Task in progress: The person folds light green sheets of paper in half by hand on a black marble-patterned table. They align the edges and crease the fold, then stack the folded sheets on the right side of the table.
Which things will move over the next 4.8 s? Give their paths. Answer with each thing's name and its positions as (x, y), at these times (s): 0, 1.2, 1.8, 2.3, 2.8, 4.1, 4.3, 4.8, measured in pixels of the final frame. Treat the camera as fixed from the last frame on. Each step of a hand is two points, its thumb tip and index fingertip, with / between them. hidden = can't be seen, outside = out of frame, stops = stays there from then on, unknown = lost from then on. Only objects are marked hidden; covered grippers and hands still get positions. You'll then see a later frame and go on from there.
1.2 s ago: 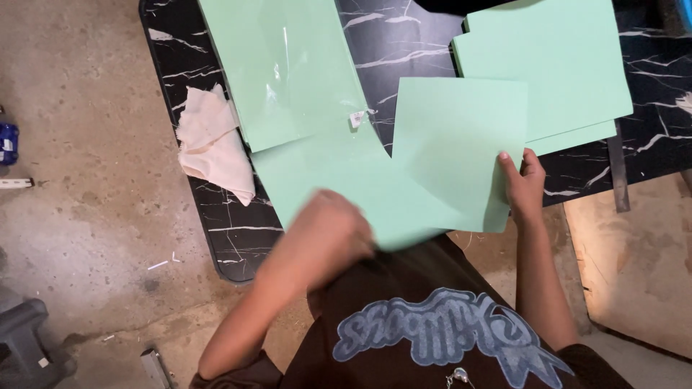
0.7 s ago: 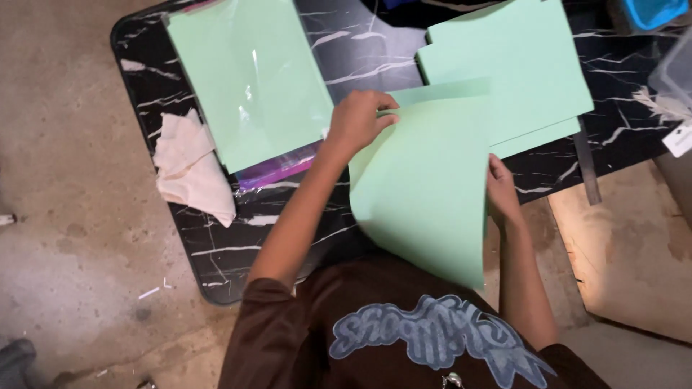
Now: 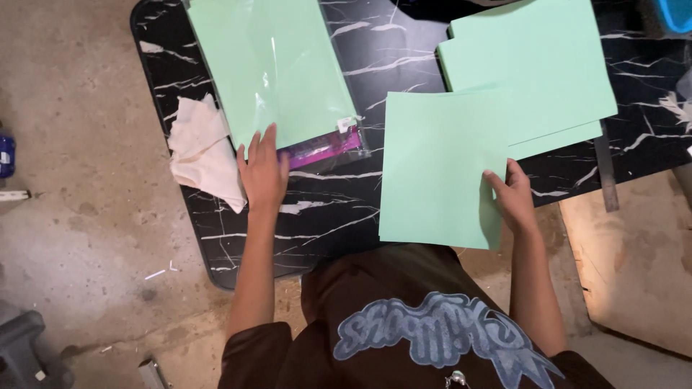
bunch of light green sheets: (444, 168) (444, 174) (428, 171) (420, 168) (426, 171) (418, 169) stops
light green paper sheet: (270, 63) (509, 188) (434, 172) (422, 168) (429, 168) hidden hidden hidden
light green paper sheet: hidden (269, 72) (269, 72) (269, 72) (269, 72) (442, 184) (438, 180) (426, 169)
left hand: (277, 154)/(268, 126) (463, 150)/(469, 144) (409, 107)/(408, 94) (283, 155)/(257, 128) (276, 146)/(274, 141) (393, 114)/(388, 111) (398, 117)/(392, 114) (375, 115)/(368, 98)
right hand: (486, 171)/(489, 159) (494, 174)/(491, 166) (476, 174)/(481, 158) (466, 181)/(473, 164) (472, 177)/(468, 168) (475, 174)/(469, 170) (480, 170)/(472, 171) (460, 179)/(460, 172)

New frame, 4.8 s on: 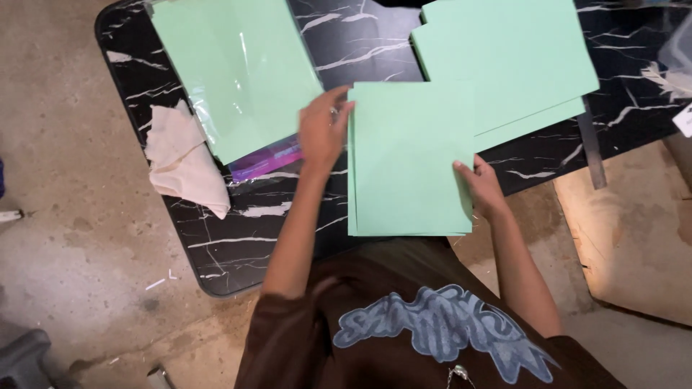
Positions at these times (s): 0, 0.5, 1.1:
left hand: (357, 108)/(348, 91) (259, 151)/(253, 139) (249, 140)/(243, 132)

